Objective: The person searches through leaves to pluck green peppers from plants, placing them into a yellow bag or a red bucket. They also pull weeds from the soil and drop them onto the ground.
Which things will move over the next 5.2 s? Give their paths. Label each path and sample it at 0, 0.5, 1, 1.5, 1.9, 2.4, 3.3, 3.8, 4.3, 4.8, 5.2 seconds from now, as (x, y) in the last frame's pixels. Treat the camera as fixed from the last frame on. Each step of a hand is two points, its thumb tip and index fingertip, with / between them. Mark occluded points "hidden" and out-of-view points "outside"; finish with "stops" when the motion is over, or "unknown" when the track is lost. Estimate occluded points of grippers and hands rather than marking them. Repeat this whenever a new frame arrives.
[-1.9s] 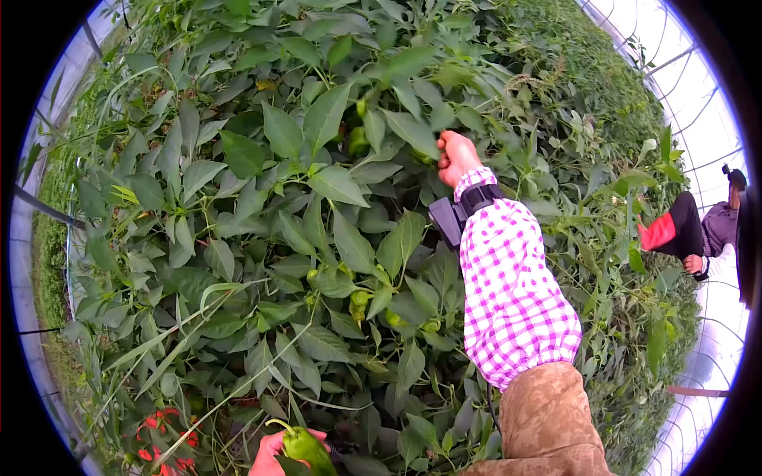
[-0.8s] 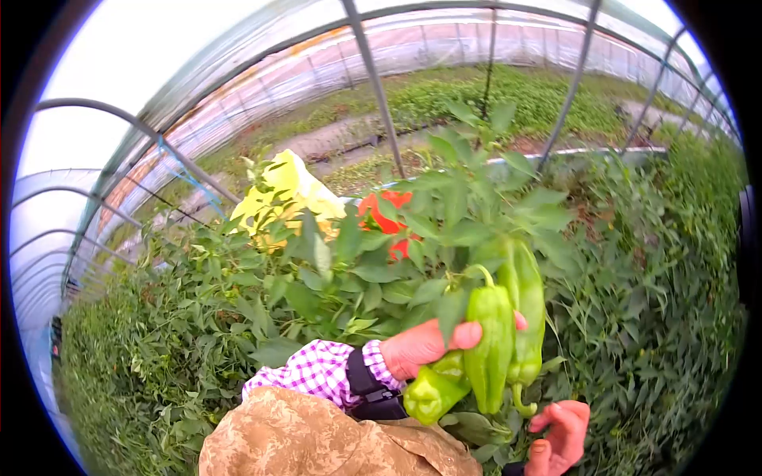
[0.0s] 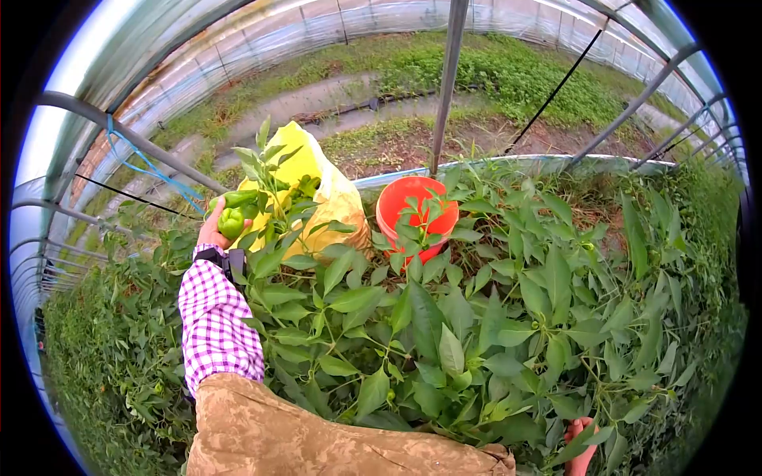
leafy pepper branch: hidden hidden hidden hidden outside outside (513, 437) (522, 470) (504, 460) (509, 441) (541, 456)
wrinkled green pepper: hidden hidden hidden hidden hidden hidden hidden hidden (517, 437) (525, 429) (532, 423)
left hand: (220, 194)/(229, 197) (228, 194)/(211, 173) outside/(597, 470) (436, 388)/(451, 381) (440, 389)/(455, 378) (490, 456)/(505, 445) (510, 422)/(507, 415) (545, 448)/(542, 455) (539, 450)/(523, 440) (528, 450)/(529, 427) (532, 443)/(524, 430)
right hand: (578, 415)/(571, 422) (574, 427)/(568, 431) (570, 437)/(572, 430) outside outside outside (466, 469)/(463, 462) (484, 453)/(488, 437) (503, 469)/(503, 463) (517, 467)/(518, 460) (500, 456)/(490, 447)

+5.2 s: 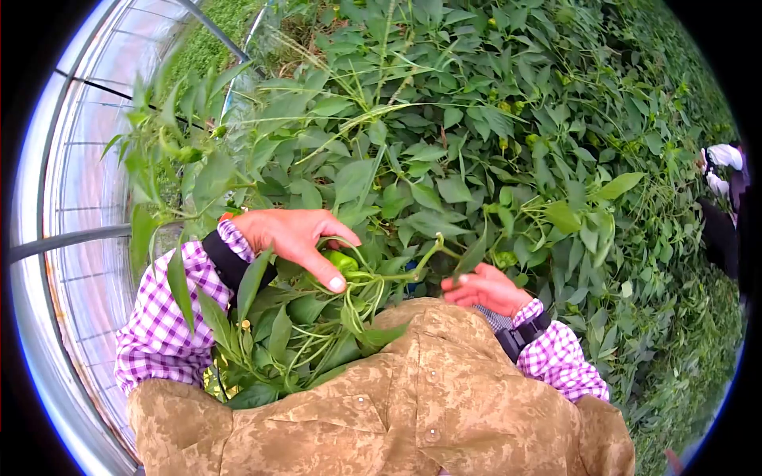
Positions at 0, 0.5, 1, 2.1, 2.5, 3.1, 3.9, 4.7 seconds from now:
leafy pepper branch: (399, 271) (310, 313) (477, 171) (458, 173) (400, 153) (421, 116) (602, 163) (574, 244)
wrinkled green pepper: (339, 262) (363, 236) (383, 215) hidden hidden (144, 395) hidden hidden
left hand: (346, 288)/(359, 270) (352, 267)/(364, 243) (295, 188)/(315, 184) (384, 252)/(390, 240) (373, 289)/(379, 264) (111, 382)/(115, 373) (162, 397)/(179, 388) (339, 235)/(332, 230)
right hand: (463, 272)/(454, 272) (369, 298)/(363, 284) (444, 204)/(425, 193) (405, 270)/(397, 235) (415, 273)/(401, 256) (411, 227)/(405, 223) (583, 150)/(568, 143) (653, 248)/(648, 234)

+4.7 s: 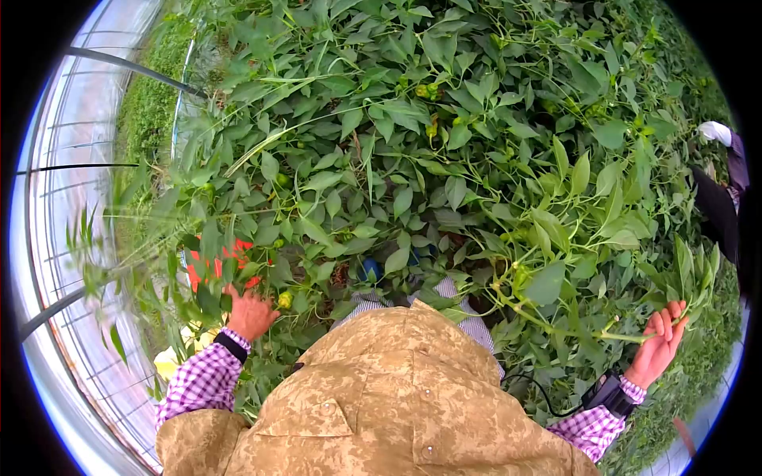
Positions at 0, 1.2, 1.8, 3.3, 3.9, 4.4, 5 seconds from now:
leafy pepper branch: (583, 297) (575, 323) (551, 354) hidden hidden hidden hidden
left hand: (276, 314)/(267, 305) (274, 300)/(266, 295) (299, 240)/(290, 238) (555, 87)/(564, 81) (512, 59)/(516, 61) (477, 54)/(485, 57) (458, 63)/(468, 64)
right hand: (684, 316)/(681, 299) (642, 382)/(644, 371) (583, 427)/(581, 423) (598, 425)/(599, 434) (584, 144)/(589, 141) (575, 204)/(580, 205) (570, 201)/(572, 197)

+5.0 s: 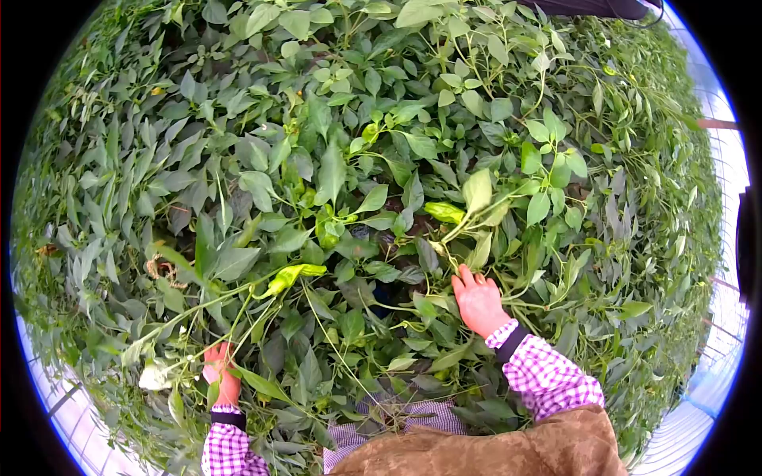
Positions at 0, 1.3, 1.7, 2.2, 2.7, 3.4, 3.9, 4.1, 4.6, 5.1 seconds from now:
left hand: (226, 352)/(228, 341) (230, 355)/(232, 345) (235, 353)/(235, 346) (248, 375)/(250, 359) (208, 452)/(239, 448) (298, 203)/(298, 198) (277, 210)/(289, 194) (264, 223)/(268, 210) (272, 245)/(270, 235) (259, 246)/(255, 240)
right hand: (463, 293)/(460, 279) (451, 265)/(470, 249) (441, 299)/(451, 282) (268, 208)/(268, 198) (316, 301)/(320, 287) (310, 301)/(317, 293) (308, 294)/(315, 291) (296, 282)/(299, 274) (274, 247)/(265, 232) (265, 235)/(260, 228)

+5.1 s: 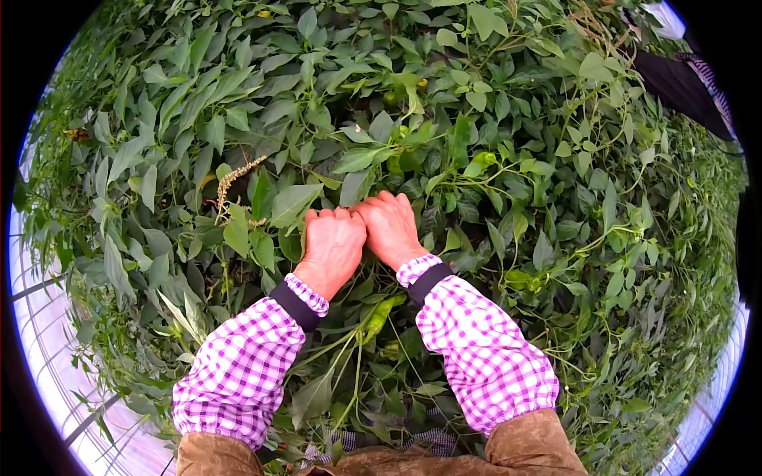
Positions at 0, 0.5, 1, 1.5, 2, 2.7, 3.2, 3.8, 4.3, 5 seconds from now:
left hand: (348, 228)/(346, 220) (339, 256)/(332, 251) (368, 279)/(368, 265) (391, 311)/(407, 287) (391, 309)/(403, 289) (404, 315)/(413, 295) (389, 309)/(395, 292) (343, 311)/(338, 286) (346, 380)/(326, 334) (296, 376)/(299, 367)
right hand: (360, 219)/(355, 209) (388, 205)/(391, 195) (399, 329)/(393, 321) (437, 291)/(441, 284) (419, 266)/(418, 261) (428, 279)/(424, 271) (433, 273)/(438, 278) (461, 285)/(463, 275) (395, 326)/(379, 304) (450, 238)/(457, 227)

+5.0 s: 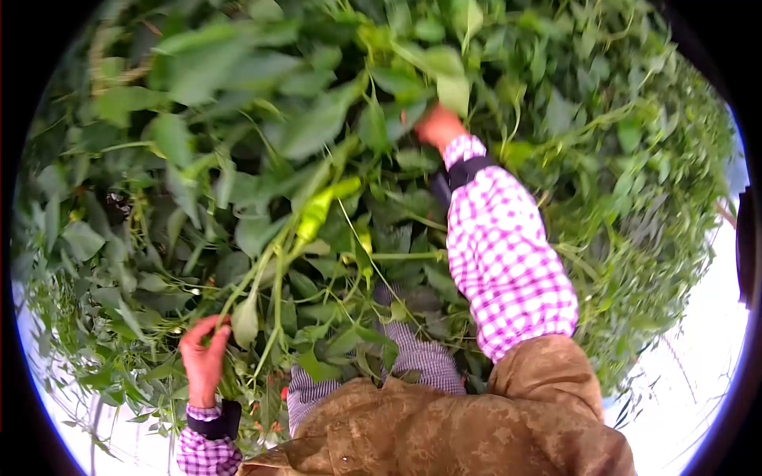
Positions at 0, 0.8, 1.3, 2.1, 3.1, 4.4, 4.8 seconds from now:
long green pepper: hidden hidden hidden hidden hidden (71, 318) (85, 359)
plump green pepper: hidden hidden hidden hidden (231, 132) (117, 328) (126, 301)
left hand: (224, 328)/(224, 315) (275, 334)/(268, 325) (253, 344)/(239, 327) (241, 354)/(227, 336) (208, 140)/(206, 148) (79, 285)/(63, 235) (91, 357)/(89, 284)
right hand: (403, 117)/(412, 105) (241, 185)/(234, 178) (255, 83)/(263, 61) (191, 92)/(181, 89) (210, 207)/(202, 196) (71, 347)/(47, 335) (46, 173)/(47, 154)

